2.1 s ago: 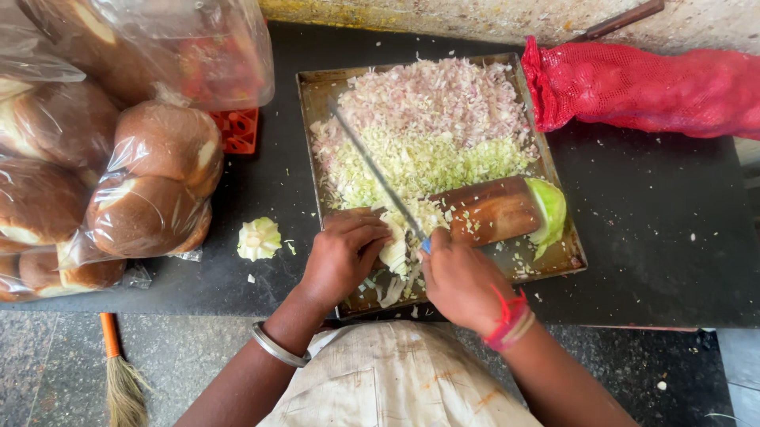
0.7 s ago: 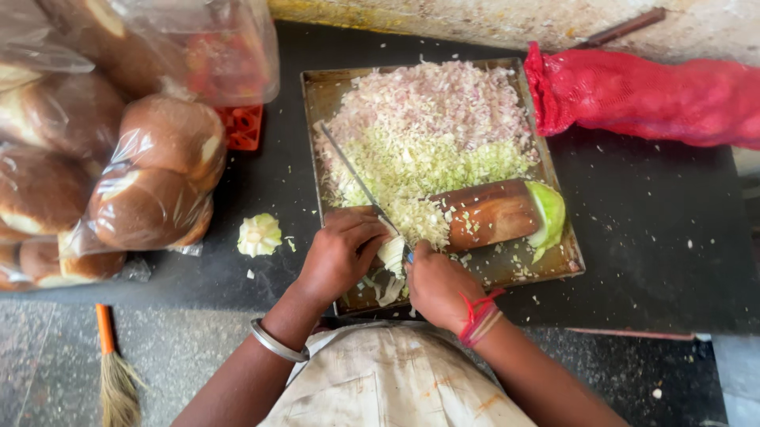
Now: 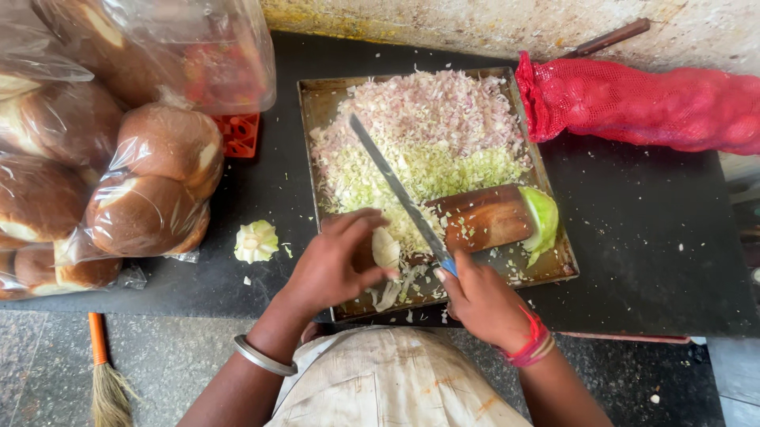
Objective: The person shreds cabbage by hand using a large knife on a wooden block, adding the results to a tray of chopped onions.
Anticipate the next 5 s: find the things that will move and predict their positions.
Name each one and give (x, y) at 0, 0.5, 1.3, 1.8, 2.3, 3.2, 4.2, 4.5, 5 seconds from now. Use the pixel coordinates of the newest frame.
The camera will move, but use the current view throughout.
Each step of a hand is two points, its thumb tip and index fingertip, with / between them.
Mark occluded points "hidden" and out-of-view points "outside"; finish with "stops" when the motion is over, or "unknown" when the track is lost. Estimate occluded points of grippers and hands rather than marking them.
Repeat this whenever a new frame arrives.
long knife with blue handle: (405, 199) (406, 203) (374, 203) (372, 200) (373, 209) (367, 209) (380, 189) (382, 192) (375, 203)
left hand: (395, 273)/(386, 222) (402, 257)/(381, 212) (389, 243)/(382, 233) (388, 241)/(382, 233) (385, 243)/(382, 237) (379, 241)/(379, 234) stops
right hand: (443, 270)/(457, 270) (443, 280)/(456, 276) (418, 270)/(436, 265) (415, 266)/(429, 261) (418, 278)/(433, 266) (418, 281)/(431, 272) (422, 258)/(439, 257) (421, 260)/(435, 260) (419, 262)/(433, 261)

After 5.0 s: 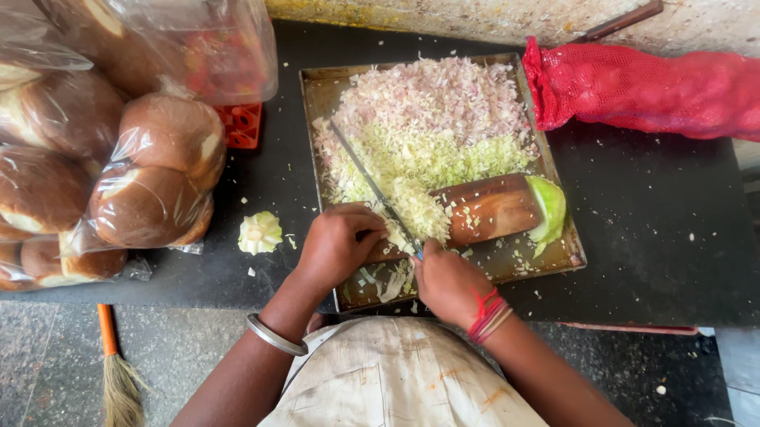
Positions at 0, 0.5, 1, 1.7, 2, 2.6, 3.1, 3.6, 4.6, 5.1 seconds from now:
long knife with blue handle: (379, 195) (382, 192) (427, 203) (428, 200) (427, 203) (423, 201) (420, 199) (395, 191) (393, 173) (381, 193)
pale cabbage chunk: (391, 234) (388, 230) (397, 230) (397, 224) (393, 227) (380, 222) (386, 225) stops
left hand: (383, 234)/(381, 228) (382, 235)/(380, 227) (408, 245)/(390, 189) (397, 236)/(394, 213) (388, 240)/(393, 219) (381, 244)/(376, 232) (385, 229)/(380, 225) (380, 233)/(376, 230) stops
right hand: (424, 254)/(438, 253) (421, 251)/(436, 259) (459, 278)/(466, 277) (456, 281)/(467, 278) (459, 281)/(468, 278) (459, 278)/(466, 274) (461, 277)/(475, 269) (426, 260)/(441, 259) (423, 263)/(438, 260) (420, 263)/(436, 259)

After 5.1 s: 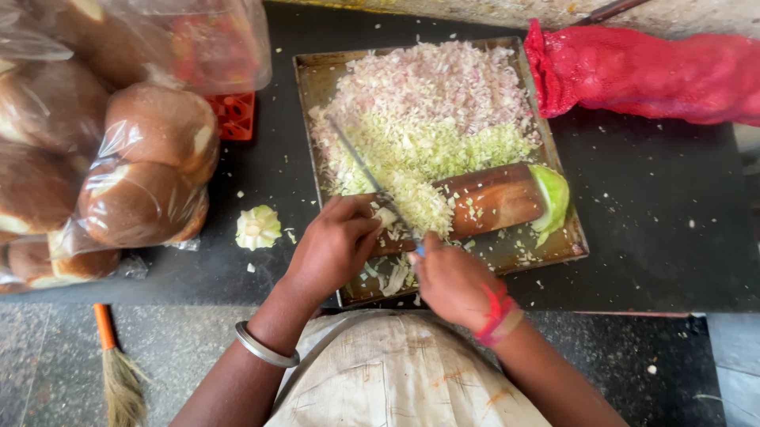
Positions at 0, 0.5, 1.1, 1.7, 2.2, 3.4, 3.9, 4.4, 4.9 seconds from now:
long knife with blue handle: (378, 189) (372, 191) (372, 191) (372, 188) (374, 186) (413, 175) (412, 183) (396, 183) (397, 187)
left hand: (375, 233)/(376, 223) (374, 234)/(374, 226) (380, 231)/(372, 212) (381, 230)/(370, 219) (372, 231)/(373, 213) (367, 240)/(383, 196) (395, 228)/(394, 183) (396, 233)/(392, 193) (383, 235)/(394, 194)
right hand: (417, 259)/(434, 256) (412, 258)/(430, 254) (410, 258)/(428, 255) (407, 257)/(426, 256) (406, 259)/(424, 257) (440, 256)/(452, 263) (445, 267)/(460, 266) (428, 258)/(446, 258) (432, 259)/(449, 257)

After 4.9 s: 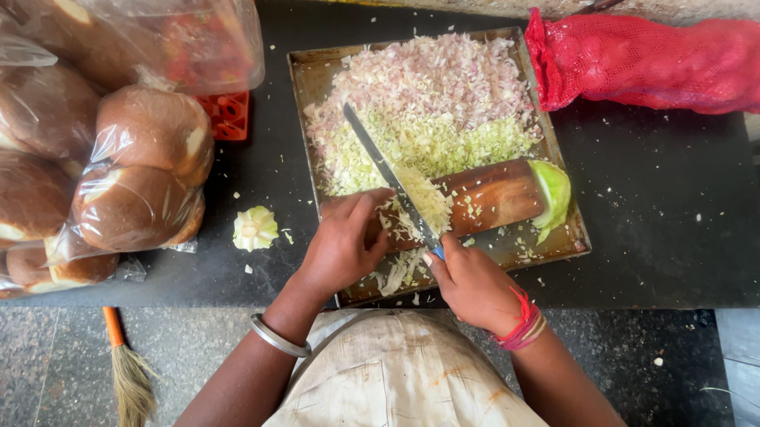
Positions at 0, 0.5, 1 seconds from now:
long knife with blue handle: (394, 184) (386, 185) (373, 187)
left hand: (381, 233)/(390, 192) (387, 230)/(387, 194) (385, 228)/(383, 206)
right hand: (431, 257)/(448, 255) (426, 260)/(442, 258) (407, 264)/(426, 262)

